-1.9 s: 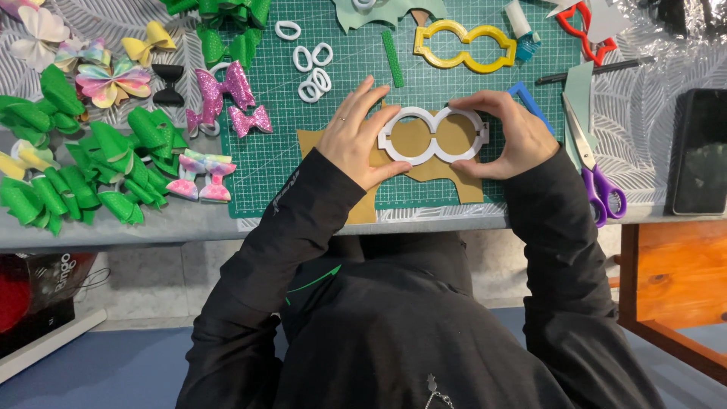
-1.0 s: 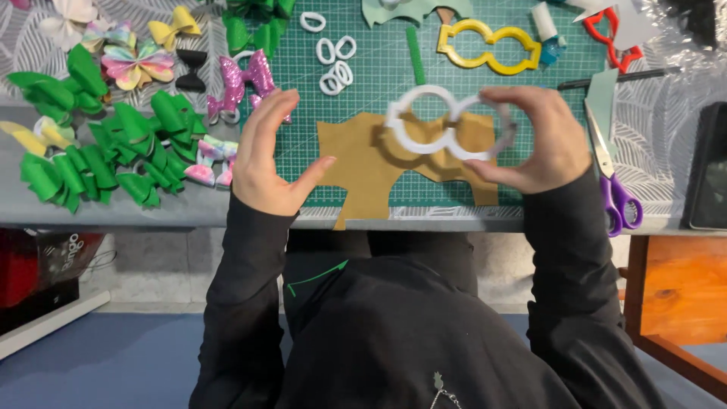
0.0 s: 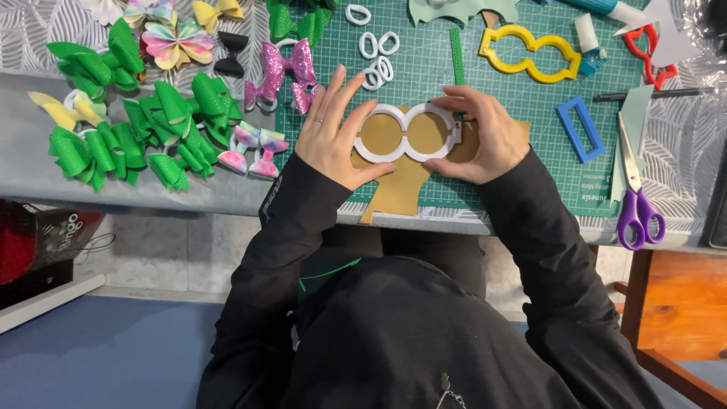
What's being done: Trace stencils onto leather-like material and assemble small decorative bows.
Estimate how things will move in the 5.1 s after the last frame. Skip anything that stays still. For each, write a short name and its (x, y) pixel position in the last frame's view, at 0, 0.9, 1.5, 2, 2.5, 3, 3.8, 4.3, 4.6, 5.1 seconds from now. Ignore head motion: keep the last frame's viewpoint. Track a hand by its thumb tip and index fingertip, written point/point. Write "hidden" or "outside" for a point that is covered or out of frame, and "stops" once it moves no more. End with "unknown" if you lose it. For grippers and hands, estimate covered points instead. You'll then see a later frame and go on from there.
left hand: (392, 168)/(372, 105) (393, 174)/(372, 102) (393, 162)/(377, 109) (394, 167)/(378, 111) (395, 166)/(378, 108) (395, 167)/(378, 111) (392, 163)/(387, 108) stops
right hand: (427, 163)/(451, 88) (426, 165)/(448, 93) (429, 163)/(450, 94) (433, 167)/(459, 89) (433, 164)/(456, 92) (433, 164)/(457, 93) (587, 327)/(621, 285) unknown

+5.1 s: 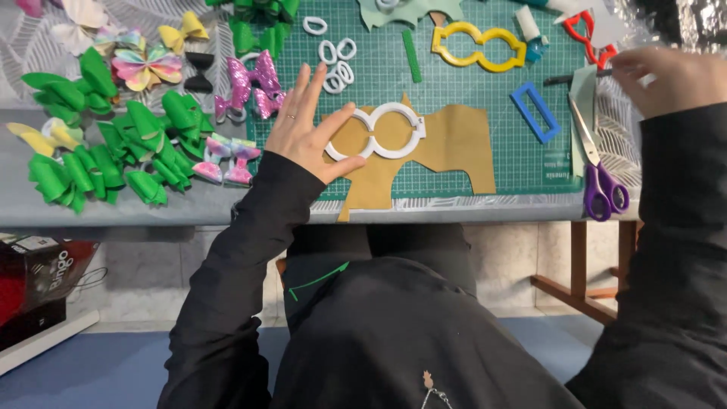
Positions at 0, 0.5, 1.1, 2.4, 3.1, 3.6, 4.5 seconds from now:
black pencil: (596, 75) (525, 81) (429, 89) (406, 108) (426, 144) (436, 148) (461, 107)

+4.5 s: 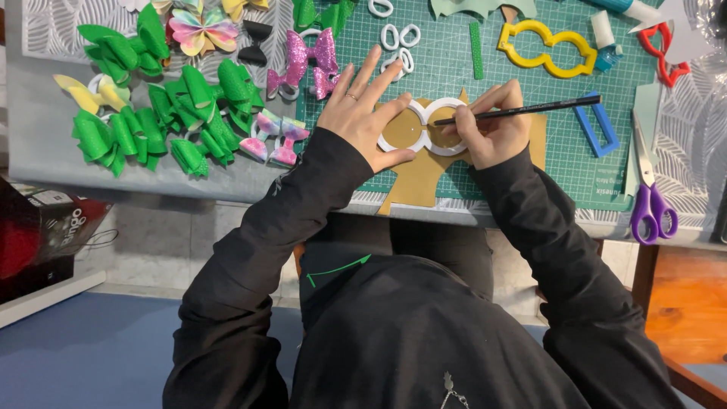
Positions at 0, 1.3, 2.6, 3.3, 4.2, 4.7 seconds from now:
black pencil: (517, 111) (535, 146) (465, 122) (465, 114) (461, 62) (487, 89)
right hand: (460, 109)/(481, 108) (487, 117)/(508, 125) (406, 122)/(427, 121) (405, 124)/(428, 122) (426, 111)/(446, 92) (439, 104)/(463, 96)

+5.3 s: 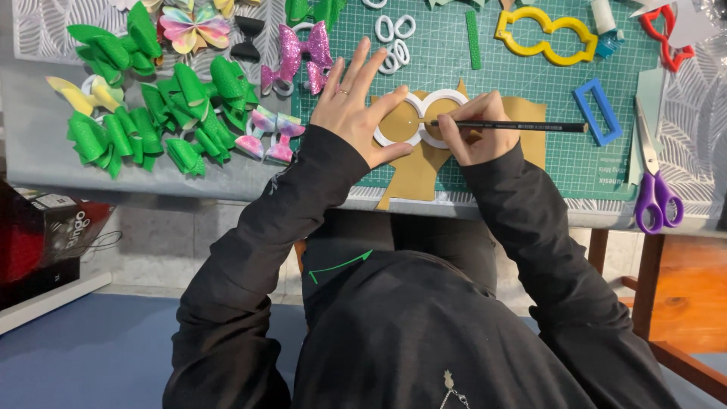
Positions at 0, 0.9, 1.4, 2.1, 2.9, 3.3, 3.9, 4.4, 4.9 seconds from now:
white bow stencil: (421, 119) (419, 120) (419, 121) (449, 204) (680, 116) stops
tan leather-like sheet: (443, 142) (443, 142) (443, 142) (443, 142) (450, 140) (469, 130) (481, 121) (487, 111) (487, 111)
black pencil: (507, 125) (491, 57) (494, 57) (522, 214) (662, 163) (688, 210) (521, 174) (514, 174) (514, 176)
left hand: (407, 150)/(403, 94) (406, 150)/(402, 96) (405, 150)/(401, 96) (429, 230)/(428, 166) (387, 213)/(390, 188) (444, 222)/(443, 201) (441, 219)/(439, 161) (444, 214)/(440, 155) (444, 213)/(439, 154)
right hand: (442, 117)/(465, 116) (460, 108)/(478, 89) (463, 101)/(482, 85) (488, 216)/(496, 148) (650, 153)/(705, 131) (643, 149)/(643, 143) (463, 143)/(482, 147) (456, 142)/(471, 148) (458, 139)/(473, 146)

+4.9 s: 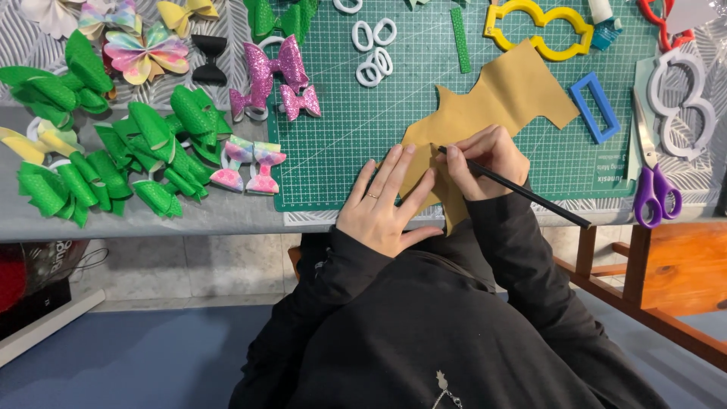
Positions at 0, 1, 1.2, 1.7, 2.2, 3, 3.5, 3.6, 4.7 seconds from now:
black pencil: (513, 187) (516, 190) (518, 189) (602, 162) (574, 124) (578, 122) (577, 123) (578, 123) (485, 204)
left hand: (441, 229)/(432, 168) (443, 227)/(435, 168) (443, 227)/(436, 168) (450, 239)/(439, 167) (472, 217)/(476, 134) (474, 212)/(475, 133) (474, 213)/(477, 133) (475, 212)/(476, 133) (399, 252)/(400, 201)
right hand: (452, 148)/(469, 155) (453, 155)/(471, 162) (457, 152)/(474, 159) (541, 116)/(561, 116) (493, 105)/(513, 107) (495, 103)/(515, 107) (493, 103)/(514, 110) (495, 101)/(516, 108) (413, 181)/(430, 186)

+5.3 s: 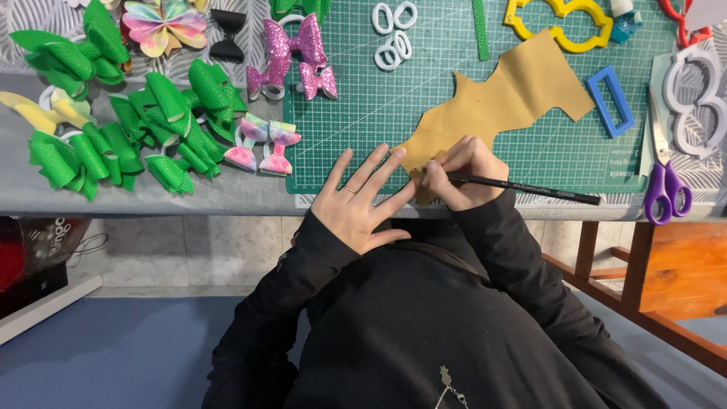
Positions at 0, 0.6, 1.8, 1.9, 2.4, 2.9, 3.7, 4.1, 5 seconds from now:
tan leather-like sheet: (488, 112) (488, 112) (464, 123) (463, 124) (465, 119) (467, 112) (470, 120) (468, 126) (442, 143)
black pencil: (508, 185) (497, 188) (578, 110) (609, 84) (622, 104) (518, 172) (513, 182) (577, 196) (577, 163)
yellow bow stencil: (558, 20) (558, 20) (558, 20) (558, 20) (573, 25) (427, 151) (426, 158) (512, 123) (486, 127)
left hand: (409, 237)/(413, 182) (410, 238)/(416, 182) (388, 194)/(394, 171) (388, 196)/(393, 165) (383, 179)/(386, 141) (383, 178)/(382, 123) (399, 181)/(396, 133) (407, 188)/(402, 128) (412, 181)/(426, 139)
right hand: (429, 165)/(448, 169) (423, 169)/(444, 174) (580, 83)/(606, 53) (587, 72)/(607, 28) (612, 76)/(642, 43) (479, 161)/(491, 135) (474, 173)/(488, 145) (545, 159)/(581, 137) (535, 147)/(566, 122)

